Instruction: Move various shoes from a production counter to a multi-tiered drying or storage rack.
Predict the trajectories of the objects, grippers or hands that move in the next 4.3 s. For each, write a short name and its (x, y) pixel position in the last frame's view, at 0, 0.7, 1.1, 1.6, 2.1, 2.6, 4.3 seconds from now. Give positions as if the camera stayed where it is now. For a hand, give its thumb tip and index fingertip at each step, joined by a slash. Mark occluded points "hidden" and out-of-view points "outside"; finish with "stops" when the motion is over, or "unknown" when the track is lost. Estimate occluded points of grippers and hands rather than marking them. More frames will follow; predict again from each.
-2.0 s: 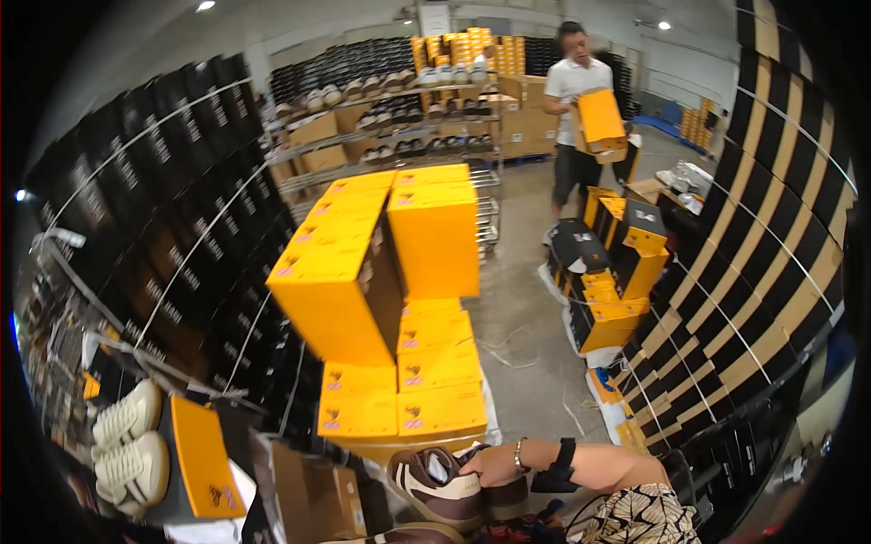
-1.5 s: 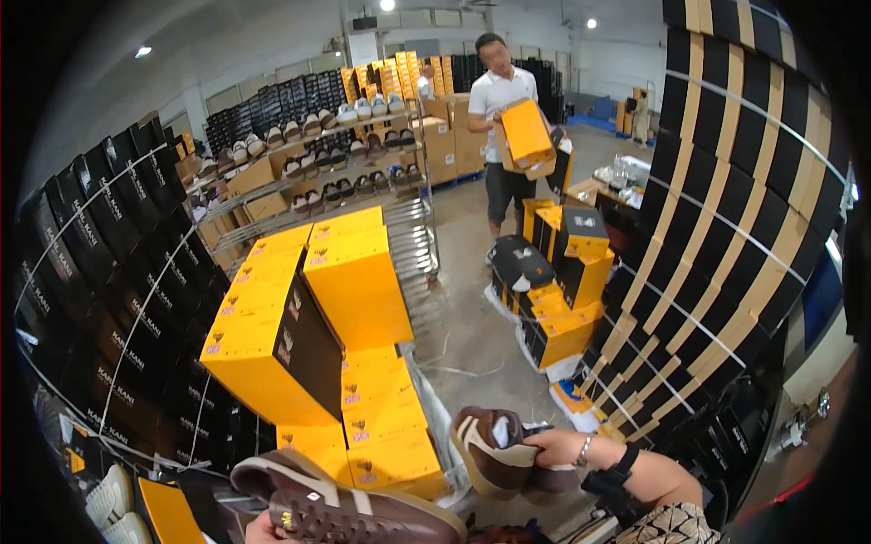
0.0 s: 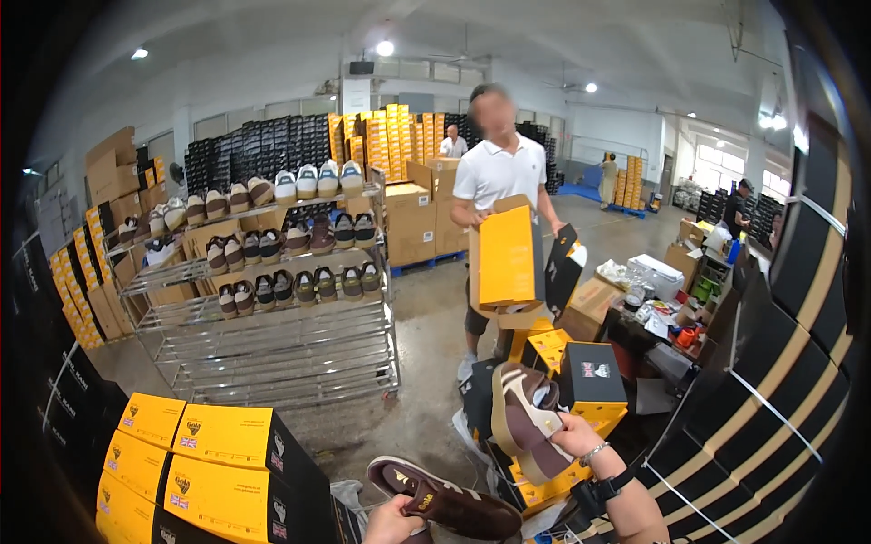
pair of maroon and cream sneakers: (531, 422) (442, 387) (412, 379) (390, 360) (379, 341) (385, 343) (372, 326)
pair of maroon striped sneakers: (442, 500) (378, 440) (340, 424) (317, 405) (345, 372) (339, 371) (320, 388)
left hand: (421, 518)/(419, 503) (369, 459)/(362, 447) (332, 429)/(323, 421) (315, 411)/(305, 407) (351, 370)/(345, 367) (336, 381)/(329, 379) (287, 392)/(280, 394)
right hand: (550, 437)/(543, 427) (455, 387)/(447, 385) (422, 369)/(417, 368) (397, 354)/(393, 354) (384, 341)/(376, 341) (390, 346)/(384, 348) (362, 327)/(364, 317)

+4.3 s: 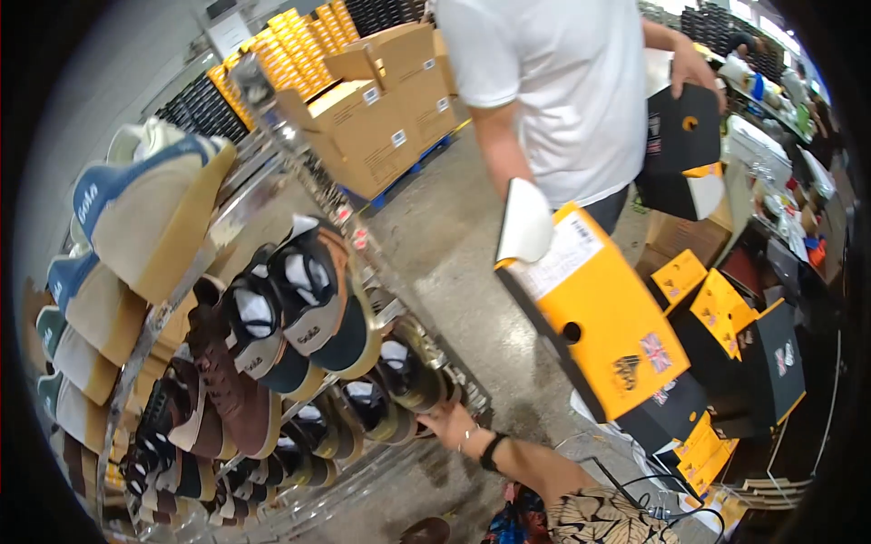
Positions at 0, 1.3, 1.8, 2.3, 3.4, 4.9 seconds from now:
pair of maroon striped sneakers: (426, 532) (449, 511) (434, 509) hidden (474, 484) outside
open black and yellow shoebox: (592, 310) (651, 289) (670, 359) (649, 355) (756, 359) hidden
left hand: outside (435, 536)/(424, 533) (426, 530)/(415, 526) (441, 510)/(428, 504) (445, 531)/(428, 521) outside
right hand: (427, 423)/(418, 404) (790, 304)/(787, 297) (770, 385)/(765, 382) (748, 403)/(744, 402) (798, 414)/(785, 428) outside/(414, 541)

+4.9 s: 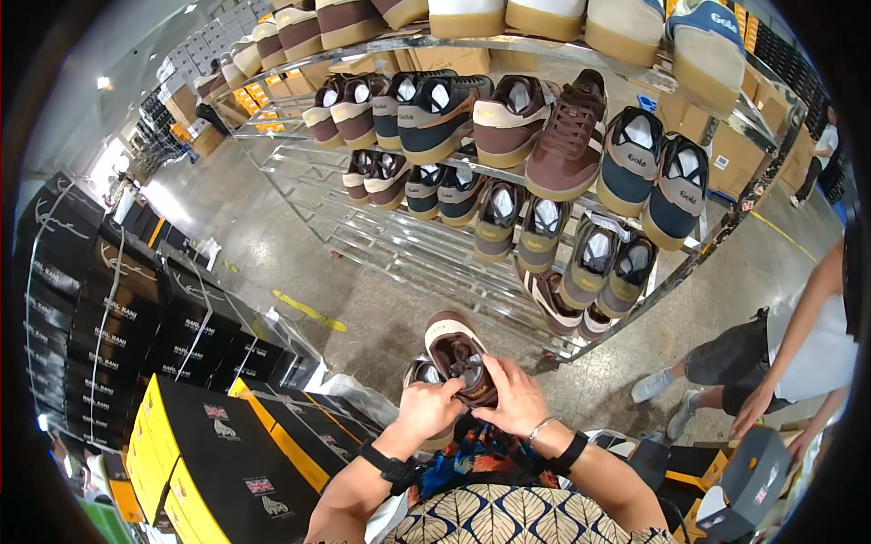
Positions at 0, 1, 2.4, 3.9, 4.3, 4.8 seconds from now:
pair of maroon striped sneakers: (449, 370) (438, 266) (477, 260) hidden hidden hidden
left hand: (457, 401)/(460, 388) (431, 263)/(436, 253) (474, 274)/(454, 257) outside unknown
right hand: (482, 411)/(488, 357) (470, 280)/(495, 259) (506, 366)/(514, 351) outside outside outside

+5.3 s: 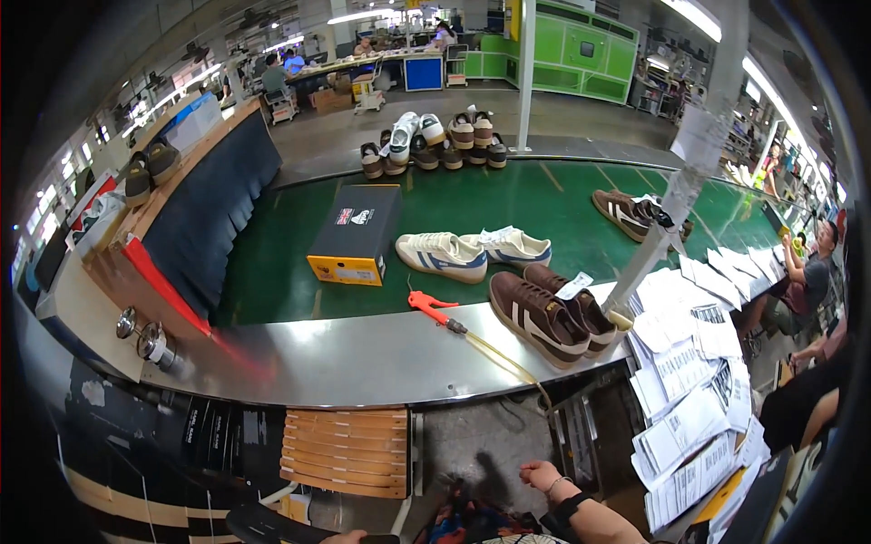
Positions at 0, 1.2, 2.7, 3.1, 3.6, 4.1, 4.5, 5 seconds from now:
pair of white and blue sneakers: (472, 253) (458, 247) (445, 238) (421, 234) (209, 537) hidden hidden hidden
pair of maroon sneakers with paper tag: (554, 313) (554, 313) (551, 314) (547, 326) (541, 312) (278, 413) outside hidden
left hand: outside/(367, 535) (474, 277)/(468, 259) (460, 252)/(456, 260) (395, 242)/(400, 248) outside unknown
right hand: (520, 471)/(519, 469) (523, 272)/(517, 274) (589, 331)/(601, 320) (573, 342)/(589, 341) (570, 314)/(576, 305) (354, 433)/(339, 400) outside outside

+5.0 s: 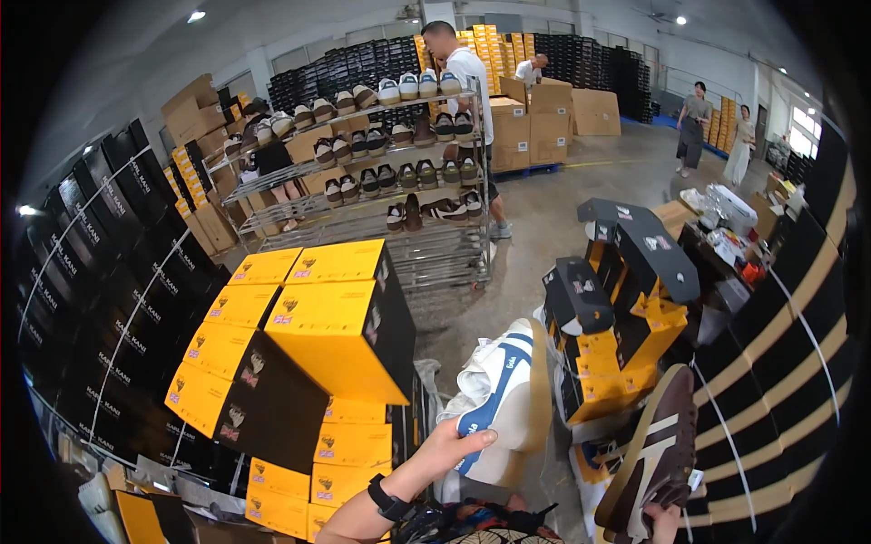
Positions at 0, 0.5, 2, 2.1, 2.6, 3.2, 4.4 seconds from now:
pair of white and blue sneakers: (499, 401) (498, 302) (316, 238) (306, 235) (326, 230) (334, 229) hidden
pair of maroon sneakers with paper tag: (653, 456) (603, 351) (373, 240) (364, 238) (377, 238) (368, 228) hidden
left hand: (495, 427)/(497, 426) (518, 335)/(512, 328) (342, 246)/(331, 255) (333, 246)/(322, 251) (343, 241)/(342, 239) (361, 263)/(353, 261) (518, 371)/(519, 377)
right hand: (651, 507)/(649, 503) (624, 390)/(622, 391) (387, 241)/(397, 244) (374, 244)/(383, 246) (382, 235)/(390, 237) (379, 234)/(381, 231) (444, 337)/(444, 337)

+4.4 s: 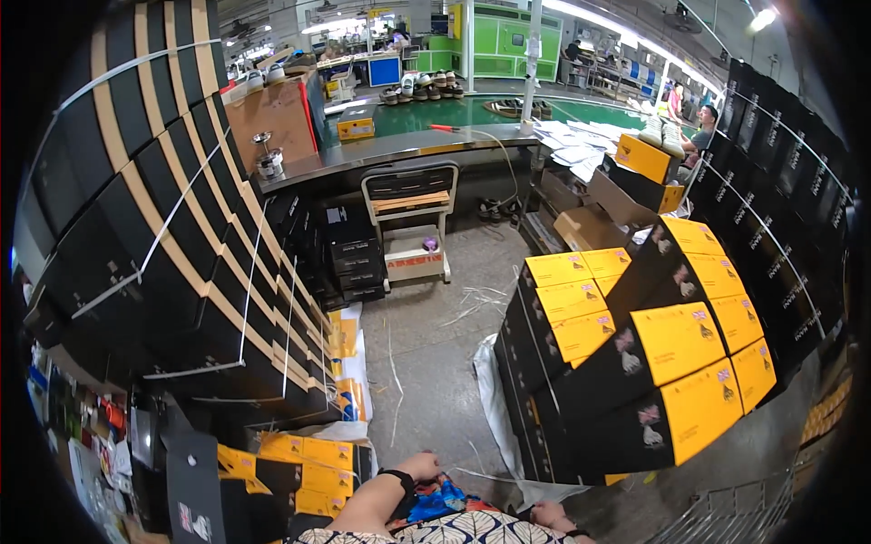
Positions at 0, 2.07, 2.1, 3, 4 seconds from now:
pair of brown sneakers with white stripes: (505, 109) (505, 109) (505, 109) (505, 109) (487, 108)
left hand: (437, 470)/(434, 468) (460, 169)/(456, 171) (460, 168)/(456, 170) (491, 119)/(491, 121) (471, 116)/(470, 117)
right hand: (531, 509)/(531, 511) (527, 211)/(526, 212) (529, 208)/(528, 208) (505, 132)/(506, 137) (489, 115)/(486, 115)

